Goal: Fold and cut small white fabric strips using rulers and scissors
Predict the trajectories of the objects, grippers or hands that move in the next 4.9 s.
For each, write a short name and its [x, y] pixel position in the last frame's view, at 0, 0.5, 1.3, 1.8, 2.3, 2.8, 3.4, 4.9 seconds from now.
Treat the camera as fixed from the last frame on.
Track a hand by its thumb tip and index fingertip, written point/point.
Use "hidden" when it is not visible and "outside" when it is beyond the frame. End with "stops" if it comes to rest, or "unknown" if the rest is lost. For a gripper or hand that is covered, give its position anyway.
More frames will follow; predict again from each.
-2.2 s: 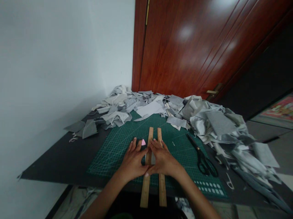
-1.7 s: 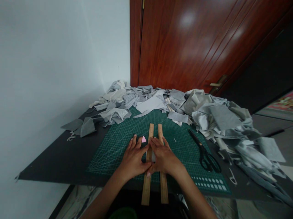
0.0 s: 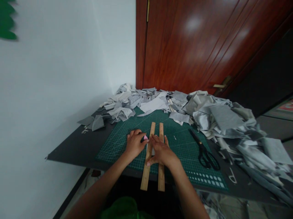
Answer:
pink triangular tailor's chalk: [146, 137] [145, 136] [147, 143] [146, 145] [146, 147] [146, 144] [146, 146] hidden
left hand: [146, 139]/[147, 135] [145, 138]/[148, 132] [147, 141]/[151, 145] [148, 141]/[150, 146] [145, 144]/[147, 150] [146, 142]/[149, 146] [146, 143]/[147, 150] [140, 147]/[145, 140]
right hand: [147, 166]/[148, 137] [147, 166]/[148, 137] [147, 165]/[148, 138] [147, 165]/[148, 137] [147, 165]/[148, 137] [147, 165]/[148, 137] [147, 165]/[148, 137] [140, 204]/[137, 164]

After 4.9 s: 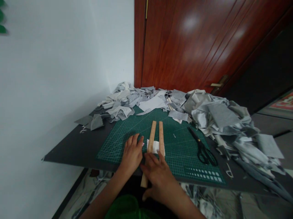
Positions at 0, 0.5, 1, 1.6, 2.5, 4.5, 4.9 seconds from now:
wooden ruler: [150, 151] [165, 132] [172, 126] stops
wooden ruler: [162, 150] [162, 150] [162, 150] [171, 137] stops
small white fabric strip: [155, 147] [155, 146] [155, 146] [156, 148] [159, 155] stops
black tailor's scissors: [202, 146] [202, 146] [202, 146] [202, 146] [204, 151] [177, 212] [175, 204]
left hand: [140, 145]/[145, 138] [155, 159]/[158, 148] [157, 163]/[160, 153] [158, 165]/[159, 153] [160, 179]/[165, 162] [160, 179]/[163, 161] [159, 181]/[163, 160]
right hand: [142, 201]/[138, 163] [169, 153]/[160, 144] [162, 166]/[162, 150] [174, 164]/[173, 152] [205, 162]/[207, 164] outside/[175, 215] outside/[171, 210]

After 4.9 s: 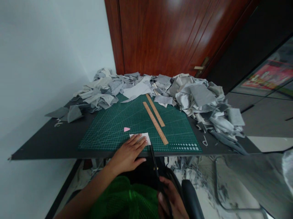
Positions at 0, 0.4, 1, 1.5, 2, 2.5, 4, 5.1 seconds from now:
black tailor's scissors: [157, 175] [156, 173] [155, 172] [154, 173] [154, 173] [154, 173] [152, 168] [152, 167]
right hand: [160, 191]/[156, 181] [160, 188]/[154, 177] [159, 190]/[154, 177] [154, 188]/[153, 177] [155, 188]/[154, 177] [157, 189]/[155, 178] [153, 178]/[154, 170] [152, 179]/[154, 171]

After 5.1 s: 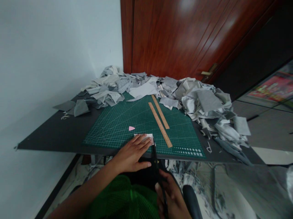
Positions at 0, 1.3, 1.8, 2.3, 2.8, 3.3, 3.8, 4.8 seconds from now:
black tailor's scissors: [158, 169] [158, 167] [158, 167] [158, 165] [158, 164] [157, 165] [157, 164] [170, 173]
right hand: [157, 181]/[157, 173] [158, 178]/[158, 169] [159, 177]/[158, 170] [159, 175]/[158, 168] [158, 174]/[157, 166] [158, 174]/[158, 167] [157, 176]/[157, 167] [171, 180]/[170, 175]

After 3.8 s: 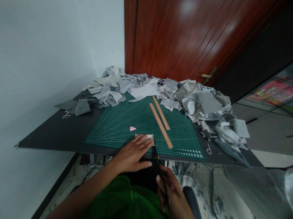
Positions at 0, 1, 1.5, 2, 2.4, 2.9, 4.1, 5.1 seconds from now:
small white fabric strip: [145, 140] [145, 140] [146, 139] [149, 140] [152, 146] [145, 139] stops
black tailor's scissors: [158, 165] [171, 174] [170, 172] [168, 170] [167, 168] [167, 176] [164, 175] [164, 175]
left hand: [151, 165]/[154, 143] [150, 166]/[154, 146] [156, 166]/[157, 144] [160, 169]/[154, 147] [155, 154]/[151, 152] [136, 139]/[148, 133] [152, 160]/[156, 144] [152, 162]/[157, 145]
right hand: [158, 176]/[157, 167] [172, 181]/[171, 175] unknown

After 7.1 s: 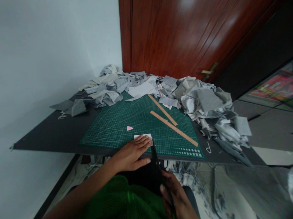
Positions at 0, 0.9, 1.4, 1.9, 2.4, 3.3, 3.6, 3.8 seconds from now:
right hand: [162, 183]/[160, 173] [160, 185]/[160, 175] [160, 184]/[159, 175] [162, 181]/[160, 175] [160, 175]/[159, 168] stops

